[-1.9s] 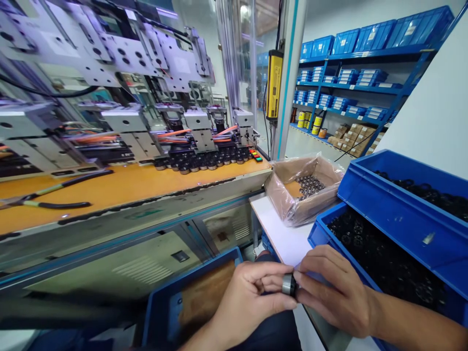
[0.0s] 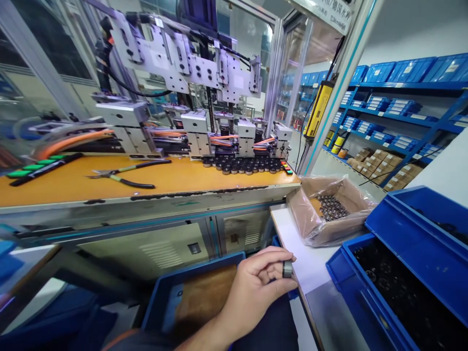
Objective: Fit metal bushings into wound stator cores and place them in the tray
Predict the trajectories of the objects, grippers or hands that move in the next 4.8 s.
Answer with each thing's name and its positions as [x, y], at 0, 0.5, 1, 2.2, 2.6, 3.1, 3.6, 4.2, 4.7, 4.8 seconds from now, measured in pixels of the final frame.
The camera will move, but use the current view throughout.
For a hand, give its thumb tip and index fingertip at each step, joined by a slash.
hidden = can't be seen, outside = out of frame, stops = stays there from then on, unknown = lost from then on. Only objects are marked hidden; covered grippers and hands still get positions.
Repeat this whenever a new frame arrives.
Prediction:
metal stator core: [287, 270] [317, 303] [324, 307] outside hidden [5, 286] [42, 106] [102, 85] [203, 166] [205, 159]
black plastic end cap: [287, 263] [312, 302] [317, 306] hidden hidden hidden hidden hidden hidden hidden
black plastic end cap: hidden [331, 306] [332, 310] [310, 347] hidden [15, 276] [49, 106] [106, 84] hidden hidden
left hand: [298, 287]/[295, 261] [330, 334]/[327, 293] [335, 340]/[332, 297] outside/[315, 350] unknown

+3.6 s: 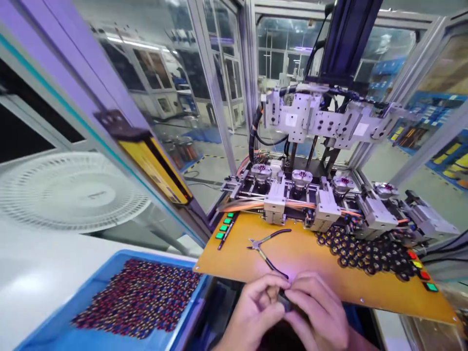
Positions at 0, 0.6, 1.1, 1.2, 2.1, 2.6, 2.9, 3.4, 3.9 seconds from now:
metal stator core: [285, 300] [322, 276] [330, 263] [328, 248] hidden hidden hidden hidden hidden
black plastic end cap: [287, 294] [321, 268] hidden hidden hidden hidden hidden hidden hidden
black and green cutting pliers: [263, 248] [263, 248] [263, 248] [263, 248] [266, 248] [265, 265] [258, 274] [294, 220] [278, 146]
left hand: [281, 308]/[289, 288] [312, 265]/[312, 251] [270, 276]/[266, 275] [272, 269]/[270, 268] [264, 300]/[262, 293] [260, 275]/[278, 256] [254, 305]/[286, 264] [265, 254]/[265, 245] [262, 250]/[263, 245]
right hand: [292, 307]/[285, 299] [329, 284]/[321, 267] [333, 286]/[328, 266] [328, 274]/[325, 253] [275, 262]/[273, 238] [283, 289]/[277, 265] unknown

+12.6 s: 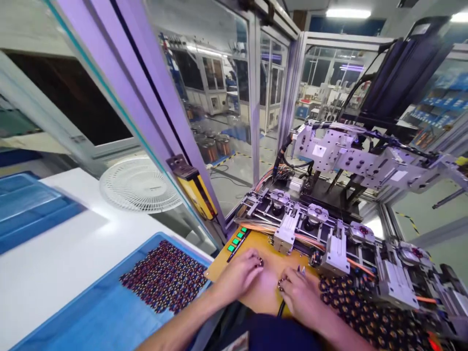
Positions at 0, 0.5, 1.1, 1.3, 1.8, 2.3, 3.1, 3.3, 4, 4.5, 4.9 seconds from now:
copper-wound stator: [282, 284] [270, 272] stops
copper-wound stator: [361, 232] [361, 232] [362, 231] [362, 232] [295, 255] [258, 279] stops
copper-wound stator: [415, 255] [415, 255] [411, 255] [410, 255] [389, 317] [265, 282] stops
unwound black stator: hidden hidden hidden hidden hidden hidden [329, 300] [310, 312] [290, 202] [280, 194] [280, 194]
left hand: [261, 265]/[262, 269] [288, 265]/[289, 259] [361, 242]/[362, 234] [362, 242]/[362, 235] [298, 266]/[301, 268] [263, 291]/[262, 273] [271, 307]/[271, 273] [302, 338]/[304, 295] [259, 279]/[254, 252] [266, 279]/[264, 252] [267, 278]/[265, 252]
right hand: [284, 287]/[281, 292] [380, 285]/[371, 271] [412, 267]/[408, 254] [413, 264]/[409, 255] [389, 326]/[389, 325] [287, 303]/[282, 295] [327, 307]/[319, 302] [313, 321]/[310, 320] [291, 208]/[289, 211] [282, 194]/[278, 196] [281, 194]/[280, 197]

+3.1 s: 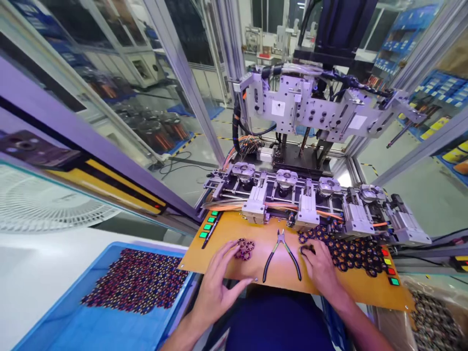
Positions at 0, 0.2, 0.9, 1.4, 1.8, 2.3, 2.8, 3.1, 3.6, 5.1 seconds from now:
unwound black stator: [306, 250] [285, 267] [250, 170] [244, 165] stops
unwound black stator: hidden hidden hidden hidden hidden hidden hidden hidden [328, 257] [286, 170]
left hand: [251, 274]/[245, 246] [275, 293]/[274, 257] [238, 253]/[228, 231] [246, 250]/[239, 228] [247, 250]/[240, 228] [248, 250]/[241, 228] [233, 238]/[230, 223] [240, 190]/[239, 174] [251, 179]/[249, 166] [232, 247]/[226, 233]
right hand: [305, 255]/[298, 253] [287, 274]/[284, 275] [252, 177]/[251, 181] [245, 166]/[242, 169] [244, 165]/[245, 169] [254, 170]/[244, 170] [279, 233]/[262, 220] [332, 264]/[332, 240] [328, 271]/[323, 263] [290, 173]/[285, 176]

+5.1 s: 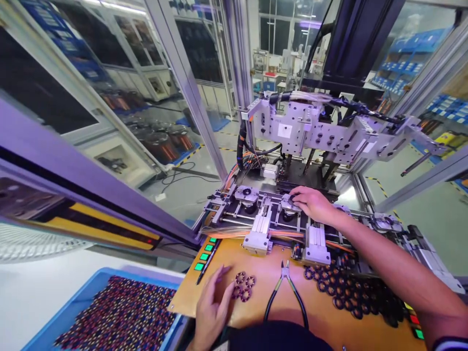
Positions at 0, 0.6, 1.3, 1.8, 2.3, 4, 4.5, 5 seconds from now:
unwound black stator: hidden hidden hidden hidden [313, 274] [339, 209] stops
left hand: [231, 285]/[224, 267] [232, 285]/[227, 268] [253, 249]/[254, 225] [302, 226]/[299, 204] [282, 309]/[283, 283] unknown
right hand: [296, 202]/[290, 204] [295, 202]/[292, 205] [345, 252]/[335, 232] [367, 341]/[362, 320] [315, 283]/[306, 282] [345, 212]/[337, 213] [357, 222]/[337, 213] [404, 265]/[407, 246]

